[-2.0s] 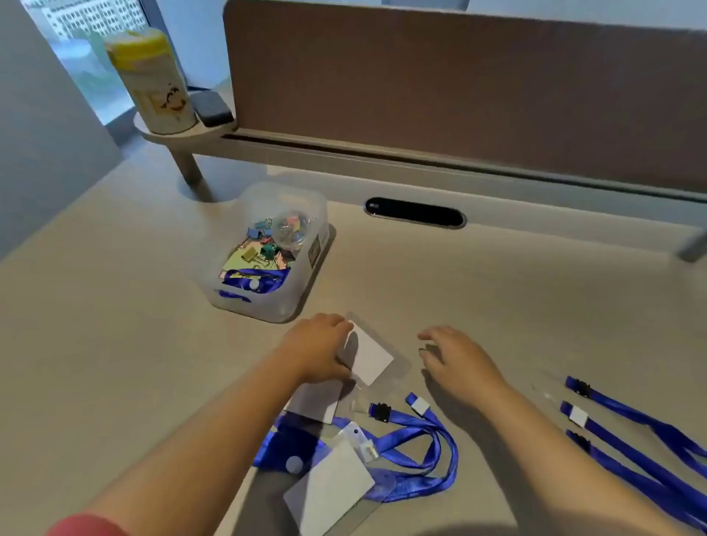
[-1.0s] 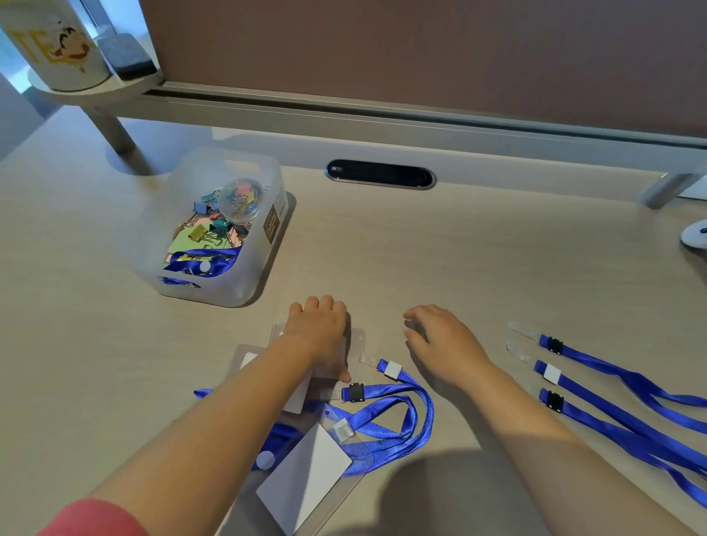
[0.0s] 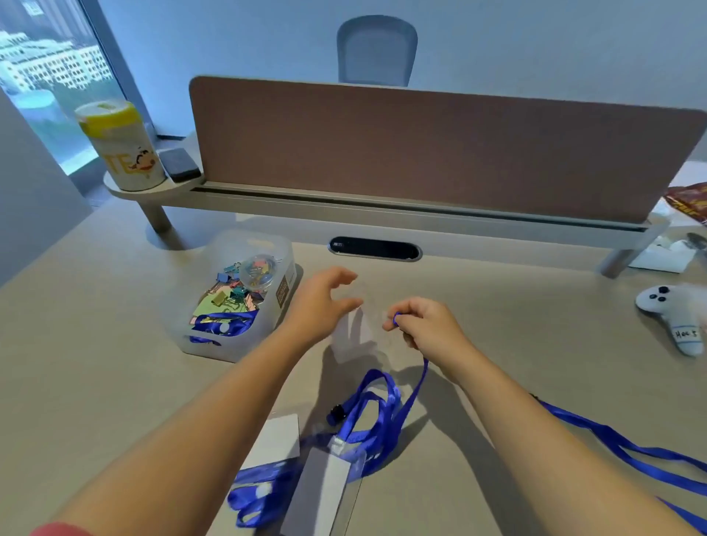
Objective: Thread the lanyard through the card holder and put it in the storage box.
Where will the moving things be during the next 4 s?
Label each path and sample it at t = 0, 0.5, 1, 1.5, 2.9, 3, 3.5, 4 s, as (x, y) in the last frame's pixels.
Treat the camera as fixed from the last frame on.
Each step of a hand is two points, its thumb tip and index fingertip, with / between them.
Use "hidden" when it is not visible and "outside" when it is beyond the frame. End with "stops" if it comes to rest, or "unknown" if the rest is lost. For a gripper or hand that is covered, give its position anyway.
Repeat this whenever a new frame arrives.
clear card holder with white card: (353, 332) (380, 266) (393, 321) (386, 293) (384, 199) (379, 200) (371, 253) (407, 340)
blue lanyard with white clasp: (404, 411) (415, 381) (424, 392) (419, 378) (465, 332) (444, 332) (410, 357) (422, 388)
left hand: (360, 293)/(357, 272) (388, 258)/(381, 232) (388, 264)/(380, 255) (386, 217)/(390, 227) (373, 197)/(370, 210) (366, 202)/(360, 217) (368, 245)/(365, 247) (402, 330)/(397, 332)
right hand: (400, 320)/(385, 320) (396, 257)/(386, 272) (392, 265)/(380, 277) (406, 227)/(391, 233) (391, 201)/(390, 218) (384, 210)/(380, 225) (430, 258)/(434, 238) (425, 429)/(428, 367)

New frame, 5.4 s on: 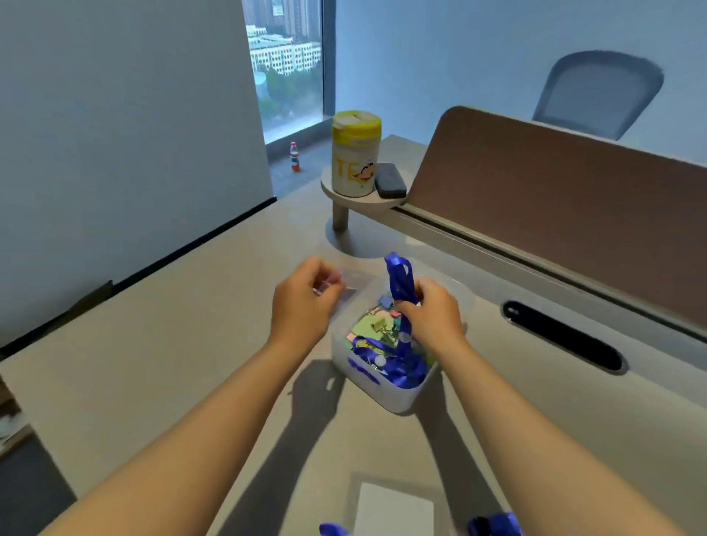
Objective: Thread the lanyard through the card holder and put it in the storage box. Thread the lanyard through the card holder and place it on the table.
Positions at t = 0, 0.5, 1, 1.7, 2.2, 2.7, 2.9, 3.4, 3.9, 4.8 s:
clear card holder with white card: (351, 286) (414, 304) outside outside outside outside outside outside outside outside
blue lanyard with white clasp: (402, 309) (380, 350) stops
left hand: (342, 277)/(339, 279) (409, 293)/(406, 297) outside outside outside outside outside outside outside outside
right hand: (398, 297)/(403, 288) (437, 339)/(440, 315) outside outside outside outside outside outside outside outside

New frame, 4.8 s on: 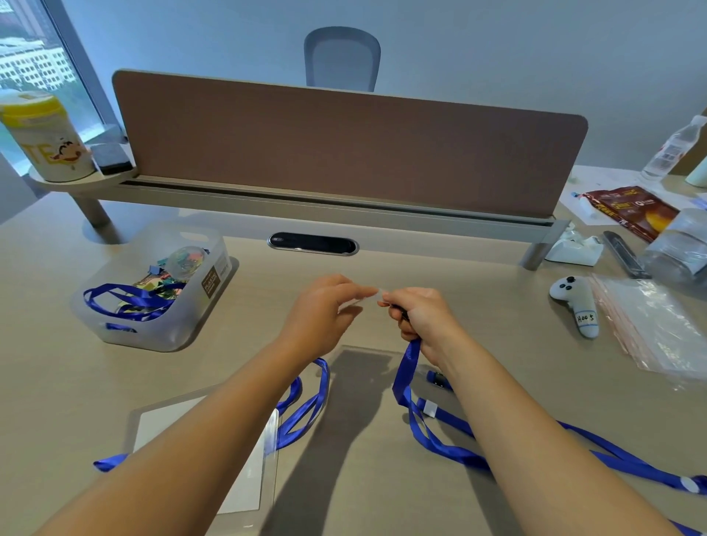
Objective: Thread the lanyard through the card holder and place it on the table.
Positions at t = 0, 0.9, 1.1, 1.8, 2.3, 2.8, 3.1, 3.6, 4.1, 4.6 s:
clear card holder with white card: (367, 298) (356, 292) (348, 288) (309, 195) (305, 189) (302, 199) (381, 186) (320, 237) (268, 288) (260, 299)
blue lanyard with black buckle: (409, 398) (423, 396) (406, 381) (344, 294) (370, 291) (395, 304) (530, 192) (464, 254) (388, 287) (380, 308)
left hand: (360, 298)/(374, 277) (357, 270)/(360, 274) (348, 254)/(352, 259) (304, 217)/(310, 243) (324, 210)/(313, 201) (317, 220)/(306, 214) (391, 208)/(371, 201) (328, 259)/(311, 252) (284, 307)/(273, 306) (244, 386)/(238, 361)
right hand: (379, 292)/(378, 304) (364, 274)/(357, 280) (355, 257)/(348, 264) (331, 206)/(320, 212) (370, 250)/(349, 246) (385, 252)/(411, 227) (505, 191)/(499, 189) (439, 262)/(430, 264) (373, 311)/(371, 310) (317, 344)/(319, 337)

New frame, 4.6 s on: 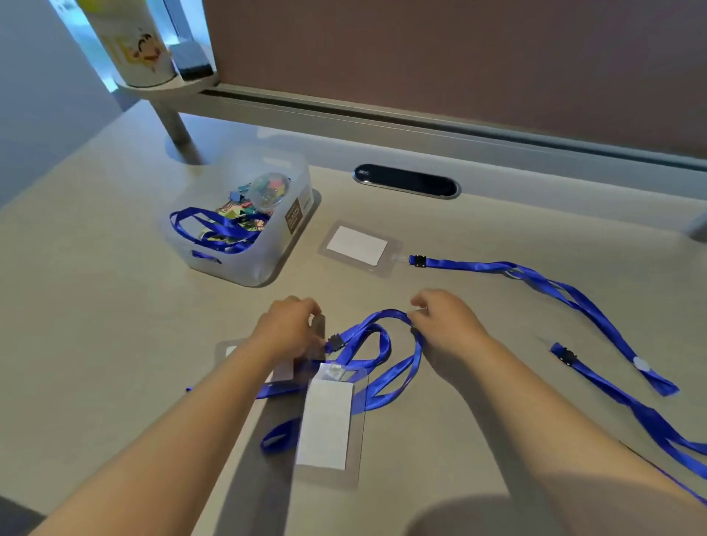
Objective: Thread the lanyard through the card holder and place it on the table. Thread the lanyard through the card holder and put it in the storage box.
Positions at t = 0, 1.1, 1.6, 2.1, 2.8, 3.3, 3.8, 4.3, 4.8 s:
clear card holder with white card: (271, 366) (278, 317) (322, 255) (362, 255) (352, 277) (374, 279) (379, 278) (386, 269) (389, 207)
blue lanyard with black buckle: (407, 365) (389, 376) (406, 358) (404, 351) (412, 360) (412, 362) (405, 364) (399, 360) (396, 358)
left hand: (325, 339)/(318, 310) (314, 283)/(314, 273) (331, 221)/(321, 189) (366, 230)/(361, 223) (355, 228)/(370, 211) (386, 225)/(383, 219) (385, 203)/(384, 204) (383, 202)/(388, 212) (413, 230)/(396, 197)
right hand: (412, 307)/(410, 297) (333, 296)/(321, 266) (359, 237)/(358, 245) (389, 228)/(387, 235) (371, 239)/(366, 256) (390, 232)/(381, 240) (396, 209)/(388, 219) (401, 203)/(394, 212) (411, 185)/(399, 192)

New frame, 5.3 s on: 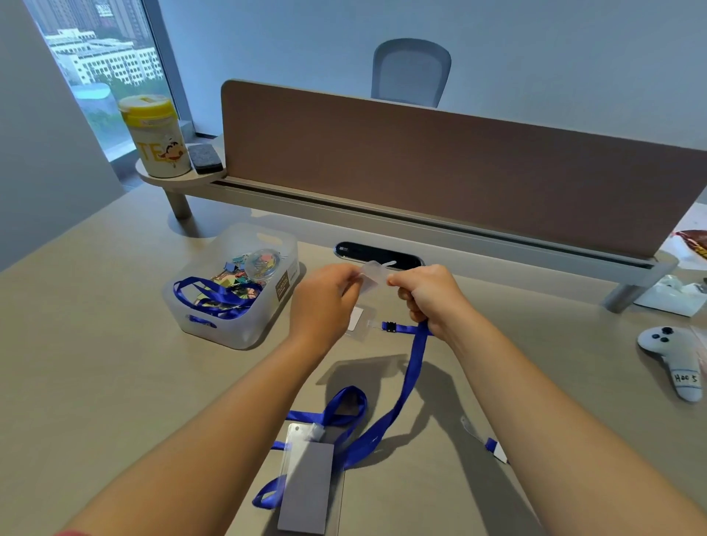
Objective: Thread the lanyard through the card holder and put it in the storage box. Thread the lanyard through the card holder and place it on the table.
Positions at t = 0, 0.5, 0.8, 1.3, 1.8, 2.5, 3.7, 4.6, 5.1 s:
clear card holder with white card: (371, 276) (463, 253) (471, 240) (425, 321) (432, 336) (424, 311) (169, 231) (478, 349) (484, 367)
blue lanyard with black buckle: (398, 407) (489, 376) (489, 379) (494, 359) (448, 351) (476, 356) (229, 298) (218, 293) (218, 293)
blue lanyard with black buckle: (626, 470) (626, 470) (626, 470) (626, 470) (626, 470) (626, 470) (626, 470) (626, 470) outside
left hand: (358, 268)/(358, 264) (448, 255)/(449, 247) (458, 225)/(461, 218) (423, 293)/(424, 291) (427, 312)/(428, 314) (416, 291)/(417, 294) (156, 223)/(160, 223) (467, 339)/(470, 341) (471, 354)/(471, 352)
right hand: (390, 281)/(396, 289) (479, 255)/(474, 263) (509, 226)/(503, 246) (490, 294)/(481, 278) (465, 361)/(466, 372) (464, 315)/(467, 304) (230, 278)/(233, 263) (528, 384)/(526, 371) (513, 412)/(520, 409)

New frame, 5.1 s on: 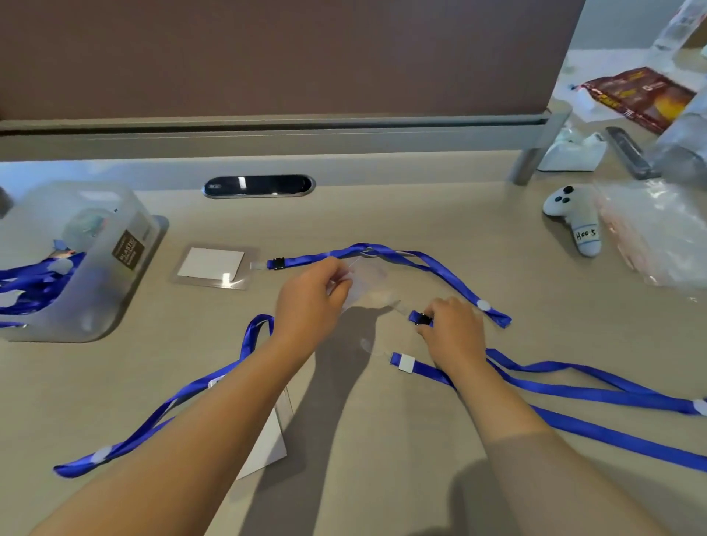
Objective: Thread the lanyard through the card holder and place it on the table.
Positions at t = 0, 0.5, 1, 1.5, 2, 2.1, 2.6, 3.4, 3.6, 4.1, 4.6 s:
clear card holder with white card: (365, 283) (352, 273) (357, 233) (345, 246) (339, 254) (333, 254) (331, 197) (314, 234) (315, 229) (311, 246) (293, 242)
blue lanyard with black buckle: (563, 378) (471, 345) (500, 325) (469, 327) (420, 332) (412, 331) (379, 343) (368, 333) (375, 328) (384, 321) (354, 329)
left hand: (347, 272)/(349, 270) (341, 238)/(348, 223) (348, 169)/(357, 165) (340, 189)/(342, 160) (331, 198)/(334, 159) (323, 199)/(332, 154) (285, 226)/(326, 180) (308, 190)/(324, 199) (310, 196)/(320, 195) (300, 189)/(309, 195) (273, 182)/(280, 188)
right hand: (418, 318)/(427, 313) (427, 250)/(416, 242) (419, 156)/(408, 158) (394, 171)/(385, 166) (363, 172)/(362, 160) (355, 181)/(361, 164) (339, 173)/(326, 212) (318, 200)/(313, 211) (319, 204)/(310, 215) (315, 198)/(308, 213) (288, 188)/(280, 204)

